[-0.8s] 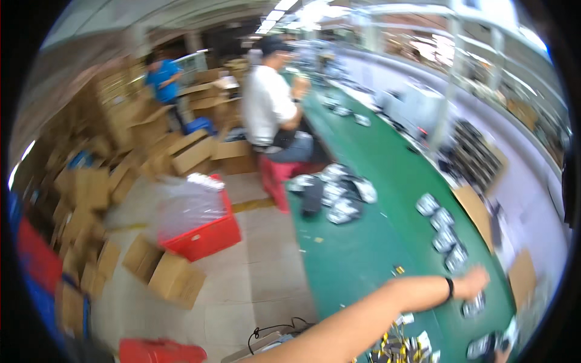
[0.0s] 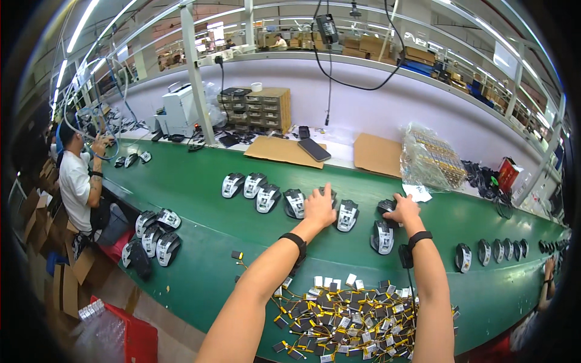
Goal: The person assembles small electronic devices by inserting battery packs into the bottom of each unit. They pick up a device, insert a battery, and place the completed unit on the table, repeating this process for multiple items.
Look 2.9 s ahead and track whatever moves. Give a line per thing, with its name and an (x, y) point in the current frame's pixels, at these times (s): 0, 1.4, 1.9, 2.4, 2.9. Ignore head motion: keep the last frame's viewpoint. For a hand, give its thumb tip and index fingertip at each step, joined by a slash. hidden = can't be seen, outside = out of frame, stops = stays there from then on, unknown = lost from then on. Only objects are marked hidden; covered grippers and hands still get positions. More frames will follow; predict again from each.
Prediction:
black and grey mouse shell: (327, 198) (353, 211) (407, 214) (471, 362) outside
black mouse shell: (388, 209) (418, 220) (433, 232) outside outside
left hand: (333, 211)/(324, 182) (374, 219)/(354, 199) (414, 213)/(413, 208) outside/(478, 350) outside
right hand: (386, 219)/(398, 198) (430, 203)/(416, 208) (445, 229)/(429, 216) outside/(474, 359) outside

